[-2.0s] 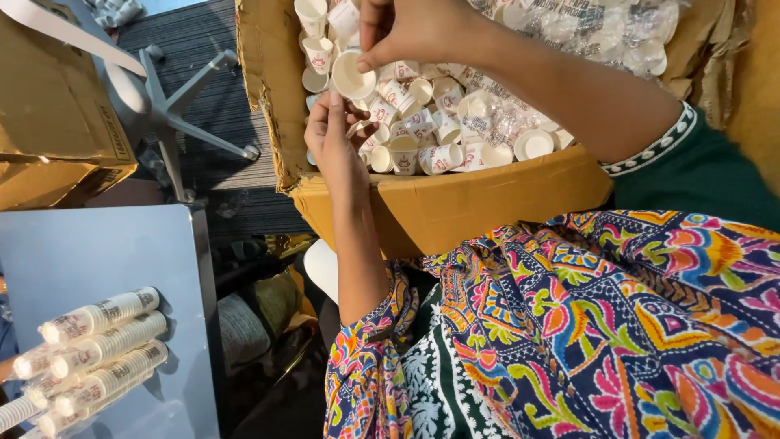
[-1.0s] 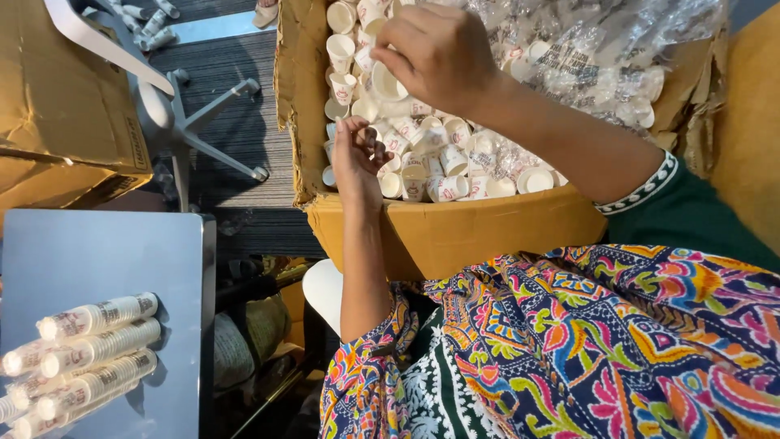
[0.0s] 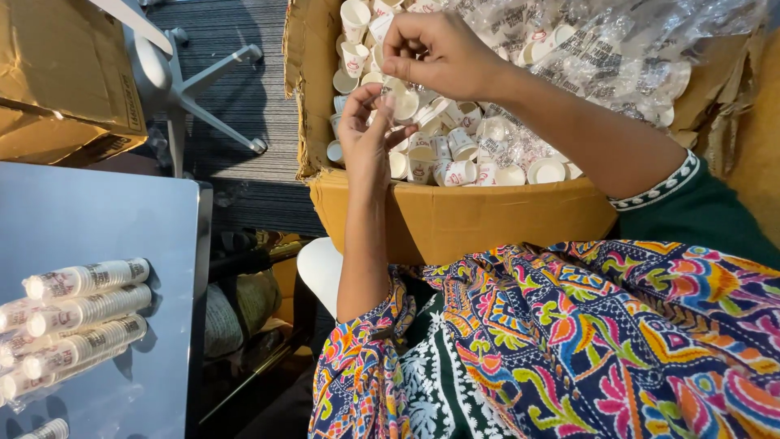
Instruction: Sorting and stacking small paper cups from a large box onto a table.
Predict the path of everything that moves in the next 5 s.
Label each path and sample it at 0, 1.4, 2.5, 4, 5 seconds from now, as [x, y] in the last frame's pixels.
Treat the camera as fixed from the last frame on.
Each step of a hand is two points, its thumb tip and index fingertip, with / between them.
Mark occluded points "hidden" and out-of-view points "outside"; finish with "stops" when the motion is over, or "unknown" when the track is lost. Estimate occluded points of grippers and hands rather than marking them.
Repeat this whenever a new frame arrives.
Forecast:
plastic-wrapped sleeve of paper cups: [399, 101] [384, 81] [389, 105] [135, 270] [89, 275]
left hand: [385, 96]/[382, 88] [387, 110]/[365, 92] [406, 117]/[387, 84] [164, 247]/[139, 286] [261, 147]/[225, 173]
right hand: [386, 66]/[395, 63] [390, 113]/[388, 94] [406, 92]/[407, 81] [385, 113]/[375, 104] [442, 149]/[418, 140]

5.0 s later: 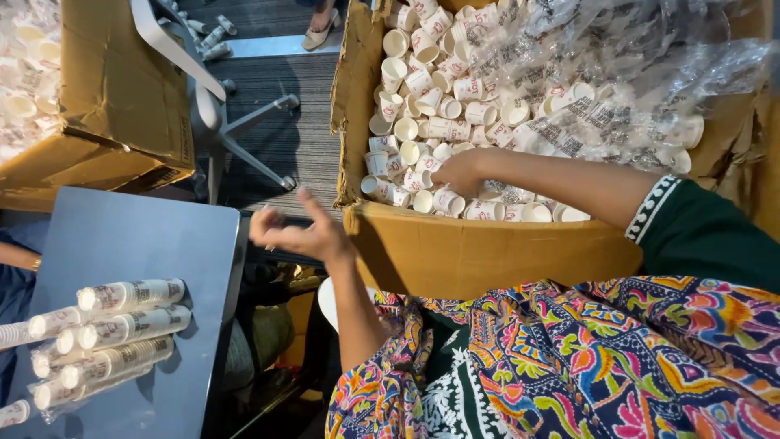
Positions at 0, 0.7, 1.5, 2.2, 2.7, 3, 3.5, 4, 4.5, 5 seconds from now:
stack of nested paper cups: hidden hidden [442, 151] [427, 145] [424, 144] [426, 142] [430, 146] [406, 138] [417, 144] [421, 134]
white paper cup with red print: hidden hidden hidden [503, 96] [503, 69] [465, 99] [442, 117] [443, 116] [430, 130] [426, 127]
left hand: [303, 188]/[269, 210] [448, 156]/[417, 114] [463, 149]/[427, 151] [443, 140]/[417, 138] [436, 144]/[422, 133] [435, 146]/[425, 128] [442, 151]/[421, 123] [408, 142]/[394, 129] [419, 146]/[388, 121] [415, 141]/[409, 121]
right hand: [462, 196]/[439, 187] [436, 143]/[441, 152] [461, 87]/[445, 57] [499, 113]/[479, 86] [484, 100]/[478, 64] [463, 109]/[457, 84] [448, 122]/[434, 100] [453, 126]/[443, 101] [443, 135]/[430, 113] [436, 130]/[427, 106]

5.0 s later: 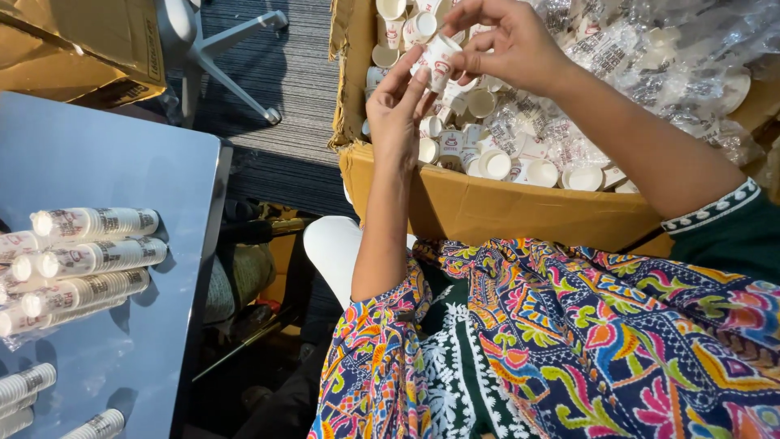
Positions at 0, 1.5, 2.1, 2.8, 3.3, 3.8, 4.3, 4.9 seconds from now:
stack of nested paper cups: [433, 66] [427, 65] [425, 66] [419, 86] [422, 83] [418, 78] [411, 79] [433, 86]
white paper cup with red print: hidden hidden hidden [472, 40] [452, 19] [424, 64] hidden hidden
left hand: [424, 74]/[419, 48] [417, 72]/[413, 53] [417, 80]/[407, 61] [403, 73]/[409, 61] [405, 71]/[411, 59] [404, 71]/[404, 52] [397, 68]/[401, 59] [426, 76]/[429, 66]
right hand: [453, 61]/[445, 29] [460, 29]/[453, 30] [453, 37]/[451, 42] [473, 66]/[462, 38] [457, 13]/[454, 14] [446, 35]/[437, 47] [455, 65]/[455, 40] [453, 41]/[470, 32]

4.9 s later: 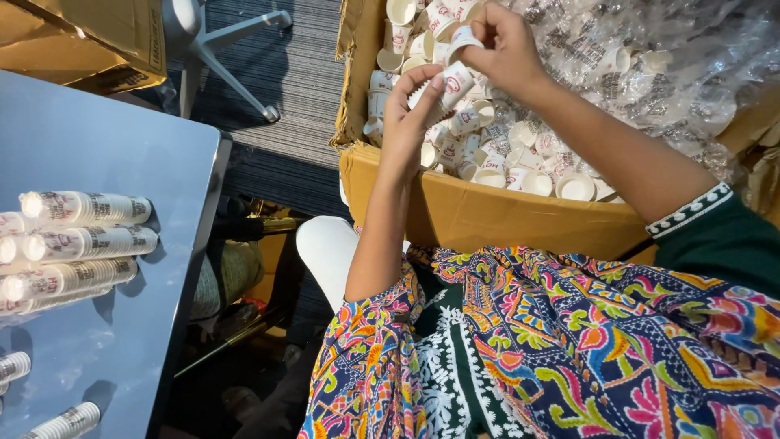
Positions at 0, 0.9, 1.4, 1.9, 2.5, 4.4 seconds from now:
stack of nested paper cups: [444, 90] [429, 72] [425, 75] [446, 87] [482, 103] [444, 99]
white paper cup with red print: [464, 44] [442, 53] hidden hidden hidden hidden
handful of white paper cups: hidden hidden [484, 27] [509, 45] [518, 8] [486, 17]
left hand: [438, 81]/[440, 71] [443, 80]/[431, 54] [433, 75]/[428, 57] [448, 91]/[449, 68] [483, 114]/[479, 93] [442, 79]/[449, 81]
right hand: [465, 49]/[481, 41] [499, 84]/[480, 60] [495, 15]/[493, 15] outside/[508, 20] outside outside

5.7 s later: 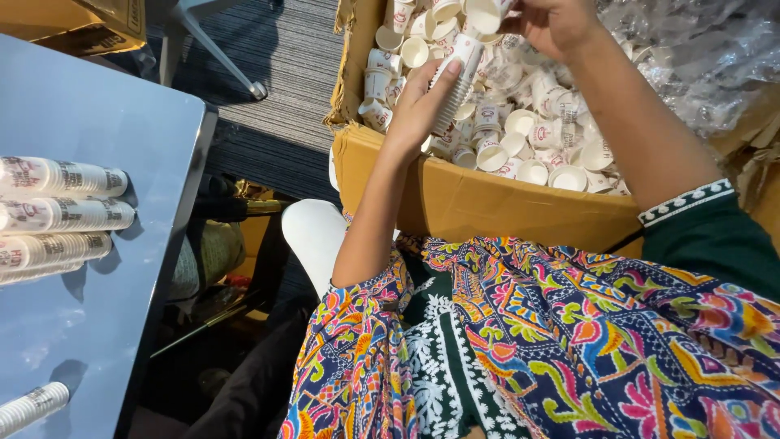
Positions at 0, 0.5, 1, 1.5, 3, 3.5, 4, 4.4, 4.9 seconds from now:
stack of nested paper cups: [453, 83] [453, 77] [443, 69] [450, 78] [452, 74] [452, 75] [446, 70] [458, 81] [449, 71]
white paper cup with red print: [485, 13] [465, 39] [451, 37] hidden hidden hidden hidden hidden hidden
white paper cup with red print: hidden hidden hidden [482, 12] [464, 39] hidden hidden hidden hidden
white paper cup with red print: hidden hidden hidden hidden hidden [478, 23] [454, 26] hidden hidden
white paper cup with red print: hidden hidden hidden hidden hidden hidden hidden [476, 19] [458, 21]
left hand: [455, 64]/[461, 67] [451, 64]/[455, 50] [438, 54]/[450, 50] [443, 60]/[452, 58] [450, 61]/[456, 57] [448, 60]/[452, 56] [440, 55]/[443, 46] [456, 68]/[456, 56] [442, 59]/[439, 40]
right hand: outside [485, 30]/[484, 36] [457, 115]/[463, 99] outside [478, 57]/[485, 29] [467, 44]/[471, 11] [500, 27]/[489, 4] [495, 32]/[502, 26] [505, 5]/[483, 5]

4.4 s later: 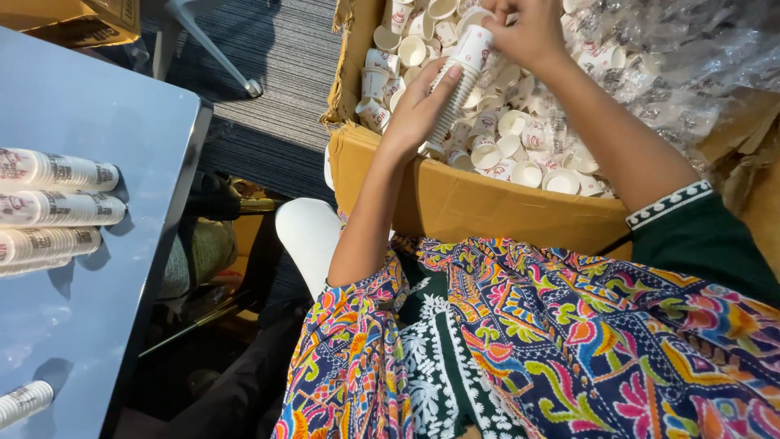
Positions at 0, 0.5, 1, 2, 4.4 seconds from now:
stack of nested paper cups: [457, 83] [449, 73] [450, 69] [444, 73] [452, 72]
white paper cup with red print: [475, 22] [459, 22] [459, 28] hidden hidden
left hand: [456, 70]/[456, 58] [442, 60]/[439, 41] [442, 61]/[440, 45] [438, 61]/[439, 45] [435, 64]/[460, 43]
right hand: [494, 36]/[501, 29] [506, 9]/[484, 8] [533, 63]/[534, 43] [514, 5]/[506, 7] unknown

